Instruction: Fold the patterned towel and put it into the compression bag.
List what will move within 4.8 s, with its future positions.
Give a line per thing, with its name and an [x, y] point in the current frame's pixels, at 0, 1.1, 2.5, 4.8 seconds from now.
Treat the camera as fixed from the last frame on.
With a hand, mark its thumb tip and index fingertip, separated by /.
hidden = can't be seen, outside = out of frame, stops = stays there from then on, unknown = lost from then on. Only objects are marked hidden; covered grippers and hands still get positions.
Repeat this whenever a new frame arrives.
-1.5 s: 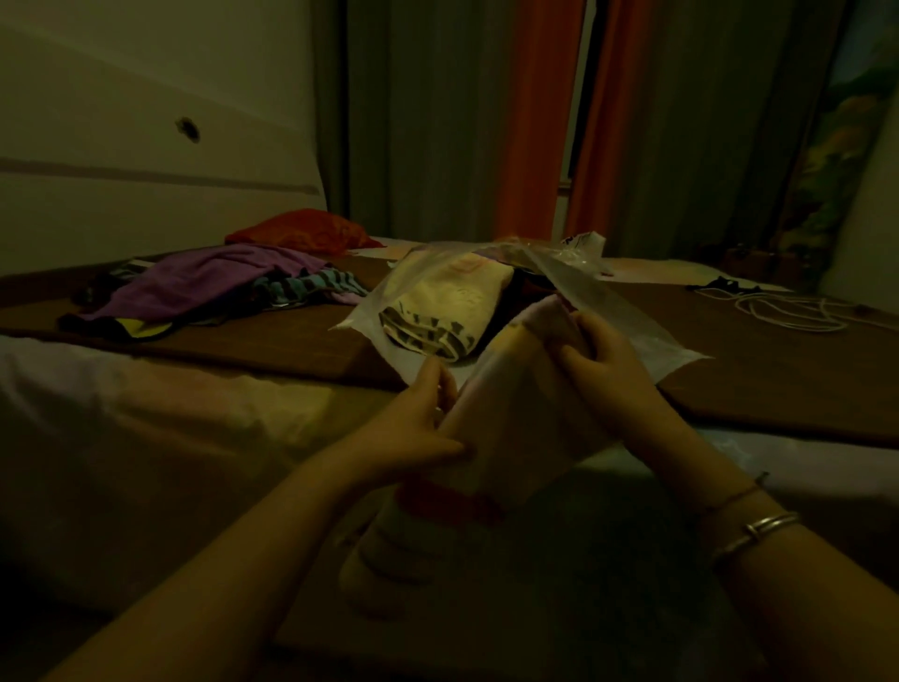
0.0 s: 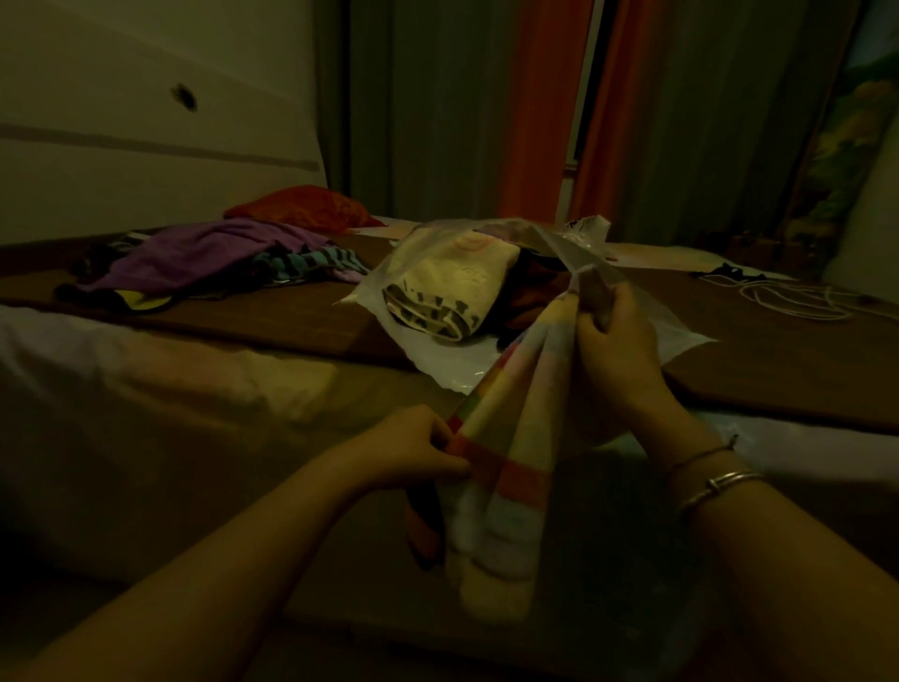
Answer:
striped patterned towel: [513, 450] [499, 387] [512, 429] [549, 287]
left hand: [473, 464]/[464, 472] [517, 438]/[481, 368] [492, 292]/[489, 292] [502, 346]/[483, 330]
right hand: [579, 301]/[584, 290] [542, 292]/[548, 282] [586, 338]/[578, 355] [522, 309]/[553, 263]

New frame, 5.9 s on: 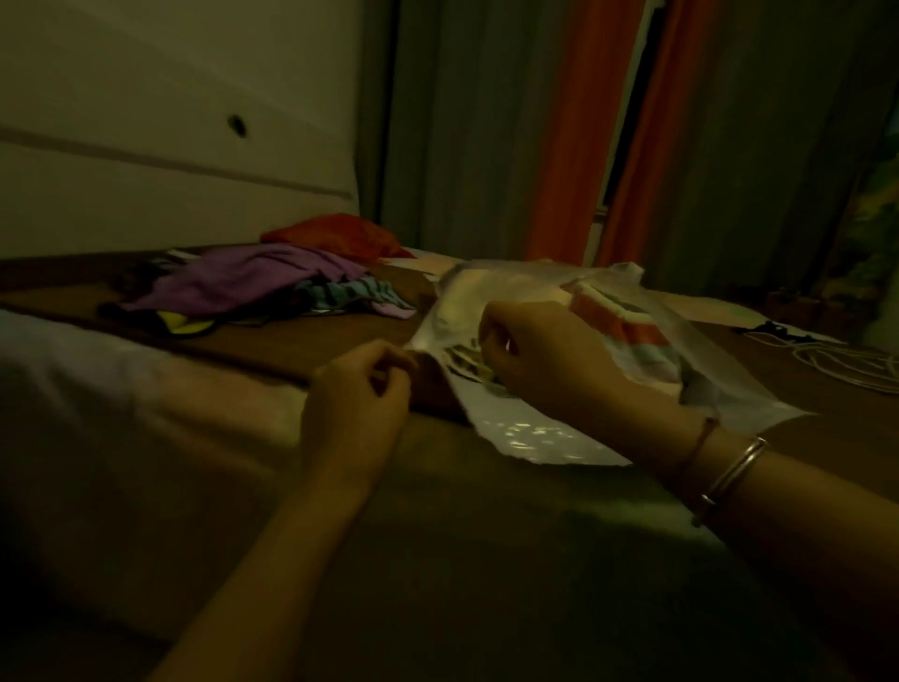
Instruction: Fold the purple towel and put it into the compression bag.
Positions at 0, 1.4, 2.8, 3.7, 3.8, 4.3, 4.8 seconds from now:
purple towel: [239, 274] [289, 305] [451, 446] [425, 456] [430, 456] [488, 513] [543, 533]
left hand: [399, 363]/[421, 361] [263, 322]/[197, 277] [538, 360]/[554, 361] [482, 304]/[487, 308] [467, 293]/[476, 298] [439, 300]/[427, 330] [587, 395]/[582, 402]
right hand: [483, 329]/[488, 341] [274, 287]/[274, 272] [570, 406]/[563, 377] [521, 413]/[509, 429] [558, 421]/[530, 423] [623, 414]/[636, 441] [607, 396]/[602, 409]

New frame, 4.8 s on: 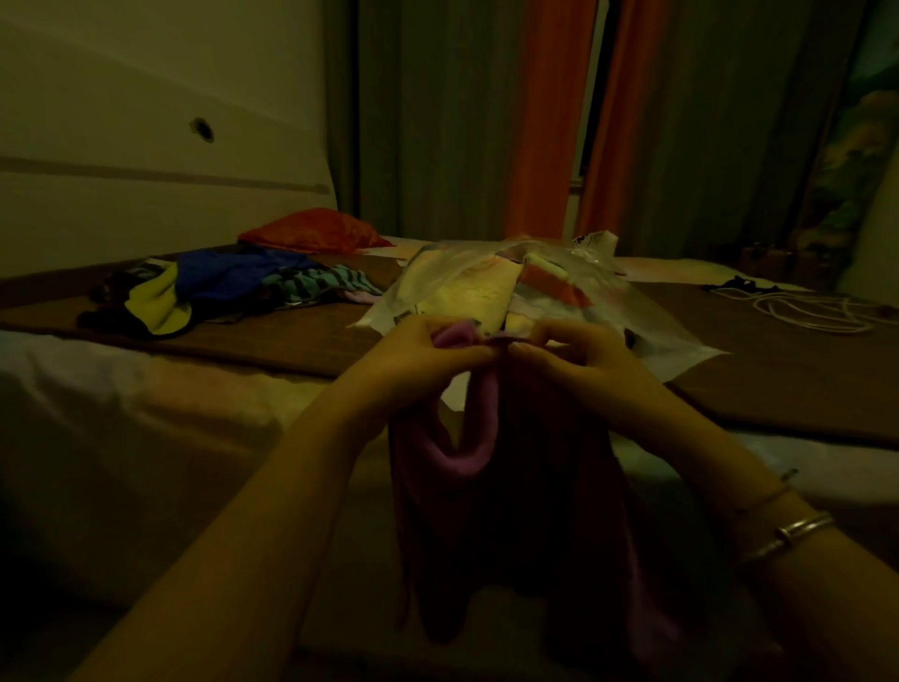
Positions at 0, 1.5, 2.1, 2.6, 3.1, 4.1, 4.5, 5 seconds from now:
purple towel: [506, 485] [442, 478] [490, 475] [495, 471] [443, 479] [454, 452] [488, 498] [461, 453]
left hand: [500, 349]/[498, 356] [470, 343]/[472, 338] [470, 335]/[469, 335] [488, 319]/[496, 326] [440, 310]/[445, 312] [347, 329]/[342, 324] [422, 345]/[445, 337] [498, 352]/[499, 324]
right hand: [513, 347]/[512, 360] [471, 357]/[470, 364] [496, 340]/[479, 350] [502, 321]/[499, 331] [488, 429]/[472, 436] [572, 406]/[596, 410] [544, 366]/[529, 362] [481, 334]/[488, 335]

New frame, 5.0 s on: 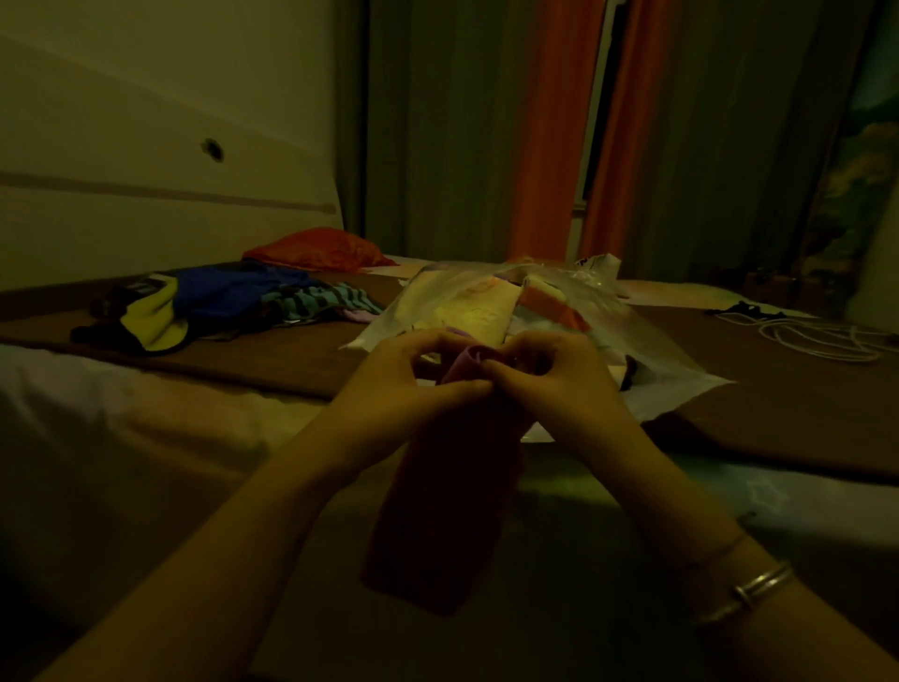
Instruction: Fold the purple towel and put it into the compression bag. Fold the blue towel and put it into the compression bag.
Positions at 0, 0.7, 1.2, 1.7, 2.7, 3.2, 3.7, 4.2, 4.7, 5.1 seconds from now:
purple towel: [449, 485] [473, 471] [444, 465] [523, 477] [501, 388] [479, 363] [464, 346] [477, 320] [465, 310] [465, 311]
clear plastic compression bag: [534, 323] [534, 323] [534, 323] [534, 323] [534, 323] [460, 338] [409, 348] [427, 337] [451, 325] [549, 327]
left hand: [491, 379]/[492, 350] [417, 342]/[432, 334] [432, 304]/[435, 288] [489, 371]/[462, 326] [453, 341]/[449, 350] unknown
right hand: [474, 359]/[480, 360] [511, 369]/[525, 367] [495, 431]/[480, 405] [566, 387]/[548, 382] [517, 360]/[515, 329] unknown

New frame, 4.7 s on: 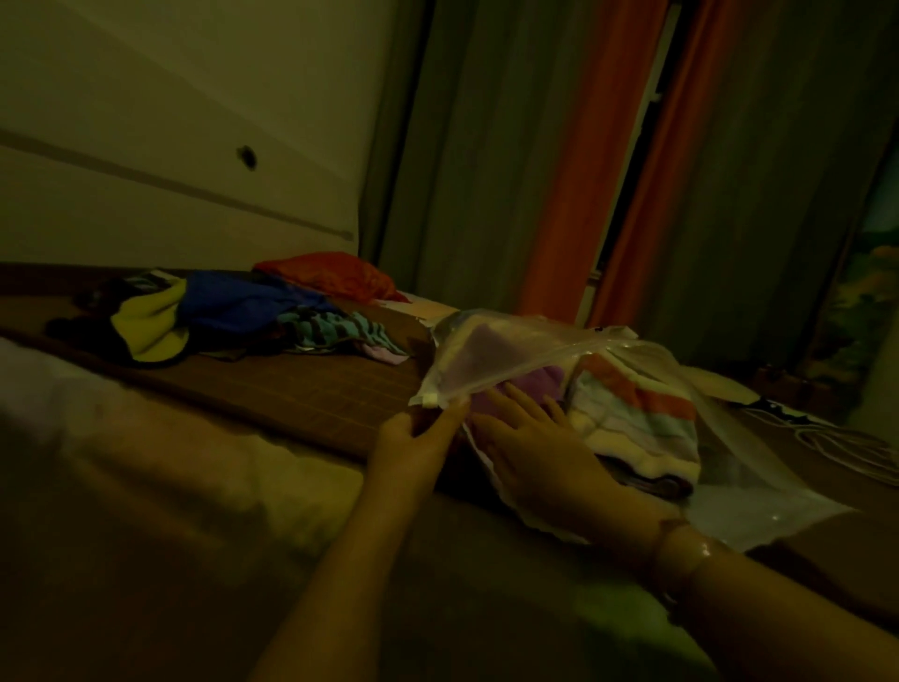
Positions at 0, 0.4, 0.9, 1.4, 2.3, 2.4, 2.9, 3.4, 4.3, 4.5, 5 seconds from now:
blue towel: [239, 304] [239, 304] [239, 304] [234, 304] [477, 592] [493, 569] [488, 654] [563, 657] [536, 676] [515, 593] [524, 637]
clear plastic compression bag: [611, 419] [561, 396] stops
left hand: [466, 396]/[466, 413] [267, 377]/[273, 402] [117, 392]/[121, 395] [164, 369]/[166, 357] [567, 492]/[588, 441] [560, 463]/[595, 457] [626, 497]/[624, 482] [597, 430]/[612, 423] [611, 517]/[620, 494] [553, 419]/[562, 409] [429, 426]/[415, 427]
right hand: [483, 442]/[470, 411] [378, 420]/[392, 430] [210, 367]/[211, 361] [236, 313]/[228, 321] [579, 460]/[589, 472] [604, 457]/[606, 464] [635, 473]/[619, 469] [594, 464]/[602, 467] [613, 484]/[610, 493] [588, 567]/[563, 534] [658, 577]/[679, 576]

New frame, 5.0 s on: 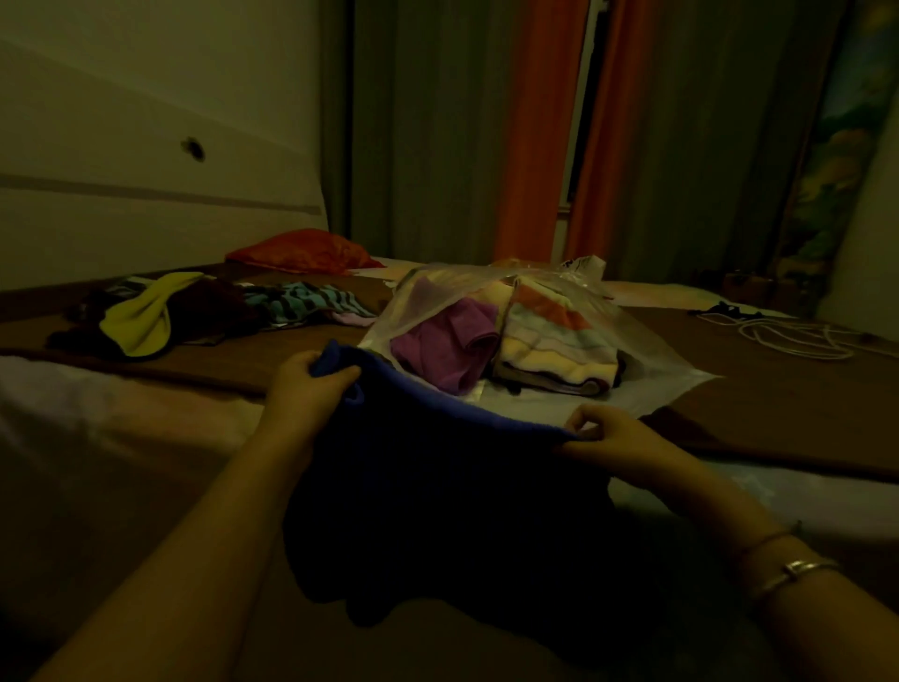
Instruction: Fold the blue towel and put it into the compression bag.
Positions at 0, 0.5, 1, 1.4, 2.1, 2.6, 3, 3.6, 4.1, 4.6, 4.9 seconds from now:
blue towel: [464, 506] [514, 522] [484, 498] [485, 506] [480, 527] [486, 530] [443, 512] [439, 507] [466, 516] [471, 532] [457, 523]
left hand: [363, 364]/[353, 367] [519, 391]/[522, 397] [469, 388]/[461, 396] [456, 363]/[455, 363] [485, 381]/[512, 375] [504, 370]/[522, 370] [421, 348]/[444, 336] [352, 348]/[370, 349] [379, 349]/[387, 360] [459, 369]/[466, 371] [480, 363]/[491, 372]
right hand: [551, 445]/[565, 442] [514, 364]/[506, 354] [563, 386]/[566, 374] [519, 421]/[497, 368] [496, 372]/[499, 380] [503, 363]/[505, 368] [514, 436]/[516, 478] [558, 442]/[560, 404] [569, 409]/[590, 428] [498, 421]/[476, 396] [484, 384]/[504, 385]

